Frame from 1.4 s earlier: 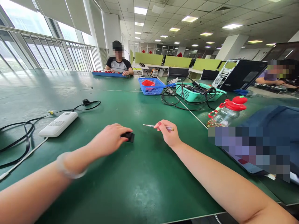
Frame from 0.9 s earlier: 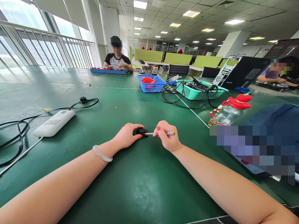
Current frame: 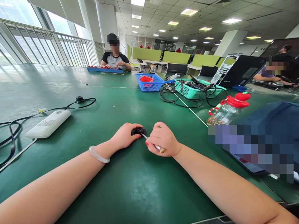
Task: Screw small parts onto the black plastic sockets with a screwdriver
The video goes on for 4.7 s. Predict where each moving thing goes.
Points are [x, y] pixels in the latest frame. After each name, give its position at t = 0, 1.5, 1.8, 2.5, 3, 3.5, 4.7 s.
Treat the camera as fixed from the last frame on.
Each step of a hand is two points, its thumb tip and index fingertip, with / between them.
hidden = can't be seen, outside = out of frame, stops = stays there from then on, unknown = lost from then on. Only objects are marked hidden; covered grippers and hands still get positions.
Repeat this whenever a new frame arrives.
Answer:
thin silver screwdriver: [152, 143] [156, 136] [157, 134] [157, 128] [157, 132] [155, 134] [169, 119]
left hand: [140, 135]/[143, 127] [141, 136]/[142, 126] [141, 135]/[142, 125] [141, 136]/[144, 127] [142, 137]/[143, 128] [142, 137]/[143, 128] [134, 127]/[137, 126]
right hand: [146, 142]/[150, 147] [152, 135]/[151, 141] [153, 131]/[152, 138] [154, 120]/[152, 131] [152, 124]/[152, 136] [152, 128]/[151, 139] [170, 111]/[165, 121]

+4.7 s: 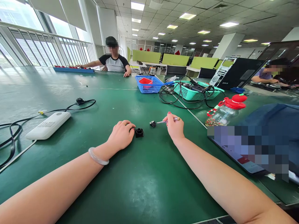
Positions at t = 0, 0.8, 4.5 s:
thin silver screwdriver: [168, 121] [162, 124] [160, 126]
small black and metal socket insert: [153, 124] [145, 132] hidden
left hand: [134, 128]/[136, 127] [142, 138]/[145, 129] [48, 149]/[58, 139]
right hand: [168, 112]/[164, 123] [163, 113]/[159, 125] [159, 117]/[157, 127]

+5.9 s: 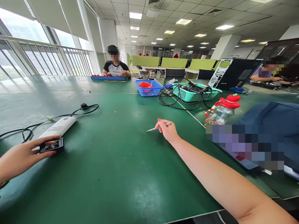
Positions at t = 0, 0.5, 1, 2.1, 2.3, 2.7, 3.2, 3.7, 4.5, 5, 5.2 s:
thin silver screwdriver: [159, 128] [159, 127] [159, 127] [155, 124] [158, 121] [156, 129] [151, 137] [149, 141] [149, 142] [153, 134] [155, 131]
black plastic socket: hidden hidden [53, 146] [121, 142] [140, 133] stops
right hand: [157, 119]/[156, 129] [157, 119]/[156, 129] [157, 119]/[156, 130] [152, 126]/[150, 127] [156, 122]/[153, 121] [153, 127]/[154, 132] [148, 135]/[149, 141] [143, 141]/[146, 143] [143, 140]/[146, 144] [148, 131]/[150, 136] [151, 126]/[152, 134]

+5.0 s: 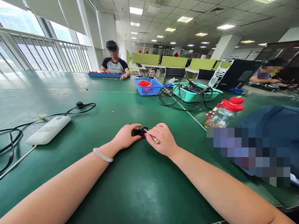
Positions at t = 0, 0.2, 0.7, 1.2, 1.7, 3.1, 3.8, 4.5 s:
thin silver screwdriver: [152, 137] [155, 134] [156, 131] [157, 132] [154, 135] [154, 134] [156, 132] [156, 126]
left hand: [141, 136]/[142, 126] [140, 137]/[143, 129] [141, 138]/[143, 130] [141, 138]/[142, 130] [141, 138]/[142, 129] [142, 139]/[144, 128] [142, 135]/[145, 126] [131, 128]/[135, 129]
right hand: [147, 133]/[149, 139] [151, 129]/[151, 137] [154, 123]/[153, 133] [155, 124]/[154, 135] [150, 129]/[152, 140] [151, 127]/[151, 137] [153, 125]/[152, 135] [156, 121]/[153, 127]

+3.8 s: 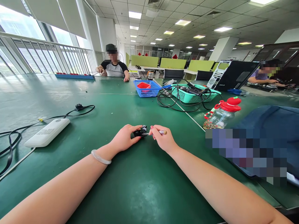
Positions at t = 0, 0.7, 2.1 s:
thin silver screwdriver: [154, 133] [154, 127] [161, 127]
black plastic socket: [138, 133] [140, 135] [138, 146]
small black and metal socket insert: [144, 129] [144, 129] [143, 145]
left hand: [140, 137]/[143, 127] [130, 130]/[133, 131] [142, 149]/[142, 145]
right hand: [151, 126]/[151, 136] [154, 122]/[151, 129] [162, 119]/[159, 128]

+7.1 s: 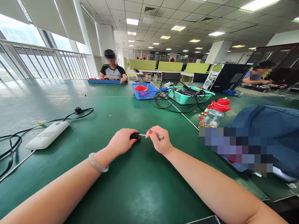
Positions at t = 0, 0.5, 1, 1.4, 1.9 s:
thin silver screwdriver: [151, 136] [145, 149] [141, 154] [144, 148] [143, 148]
right hand: [148, 130]/[147, 140] [139, 146]/[142, 152] [135, 154]/[141, 155] [137, 146]/[143, 150] [135, 148]/[142, 150]

